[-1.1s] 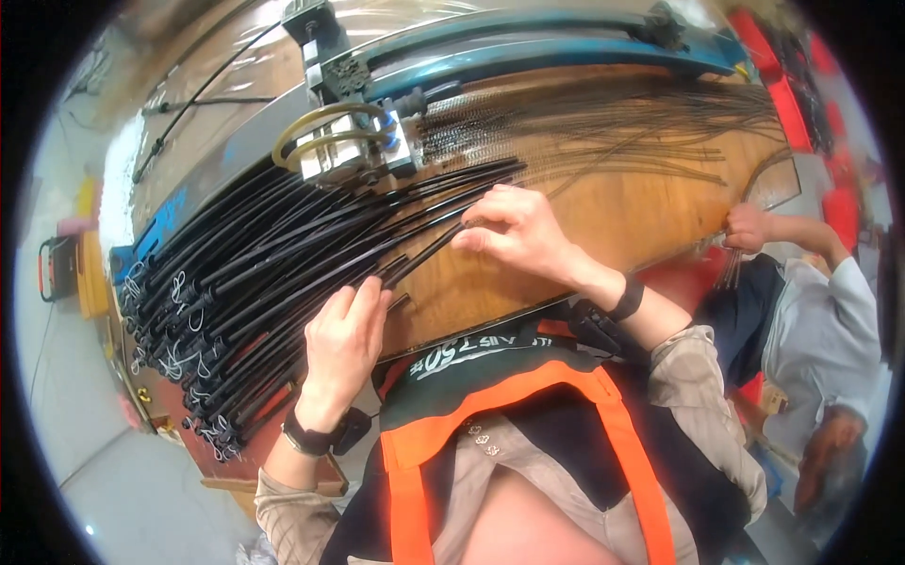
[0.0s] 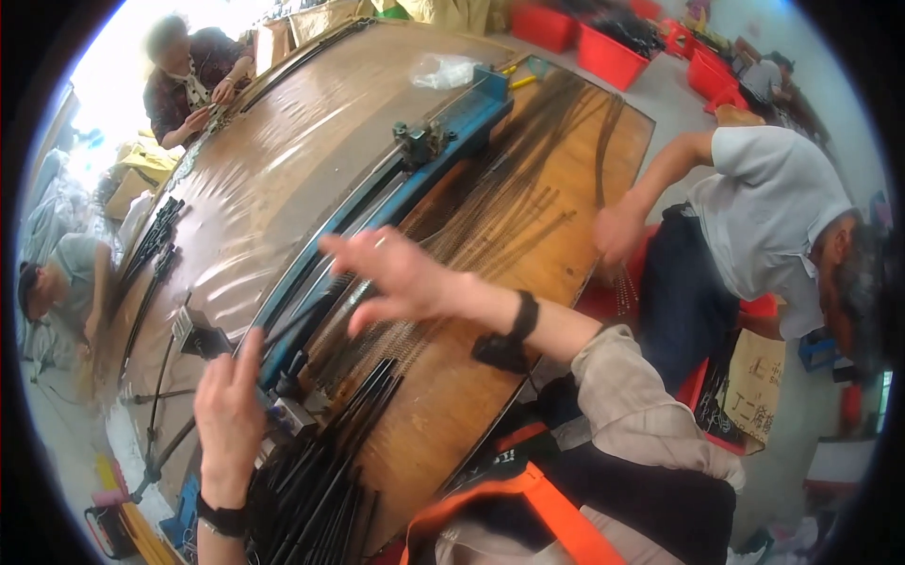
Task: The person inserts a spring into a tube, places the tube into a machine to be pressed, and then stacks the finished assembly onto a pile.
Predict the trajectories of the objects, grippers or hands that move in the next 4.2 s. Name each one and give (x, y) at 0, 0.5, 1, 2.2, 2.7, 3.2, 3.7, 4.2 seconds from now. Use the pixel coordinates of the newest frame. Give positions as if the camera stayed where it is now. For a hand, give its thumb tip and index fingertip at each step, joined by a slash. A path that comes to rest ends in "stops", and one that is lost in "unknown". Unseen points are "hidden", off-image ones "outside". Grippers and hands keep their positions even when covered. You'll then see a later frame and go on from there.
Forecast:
black tube with end fitting: (247, 374) (232, 435) (153, 469) (207, 412) (207, 423) (200, 442) (196, 442) (166, 401)
left hand: (237, 382)/(251, 331) (224, 434)/(228, 393) (146, 492)/(129, 473) (217, 389)/(213, 393) (224, 389)/(222, 393) (220, 389)/(219, 393) (216, 390)/(213, 392) (261, 458)/(253, 449)
right hand: (357, 279)/(342, 258) (323, 327)/(297, 314) (210, 361)/(205, 354) (379, 177)/(376, 175) (381, 177)/(378, 173) (342, 313)/(330, 309) (318, 348)/(314, 339) (402, 385)/(394, 386)

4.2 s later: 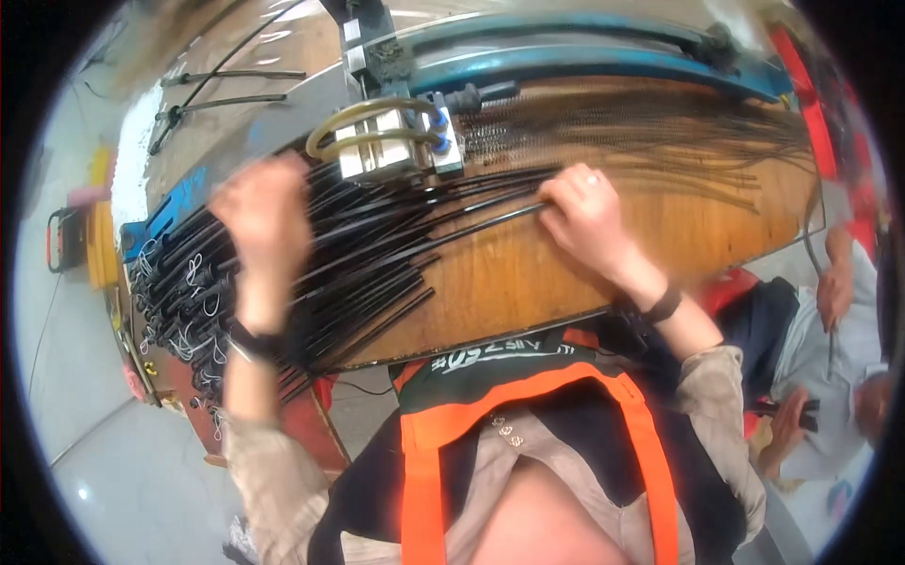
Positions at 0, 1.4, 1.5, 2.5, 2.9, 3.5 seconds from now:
black tube with end fitting: (396, 257) (133, 226) (135, 224) (204, 156) (204, 154) (211, 149)
left hand: (307, 184)/(309, 166) (138, 232)/(128, 218) (139, 229)/(130, 215) (318, 80)/(308, 86) (324, 76)/(310, 82) (312, 83)/(301, 93)
right hand: (540, 200)/(539, 194) (336, 47)/(336, 43) (364, 34)/(362, 31) (652, 25)/(657, 22) (638, 29)/(635, 13) (511, 104)/(501, 83)

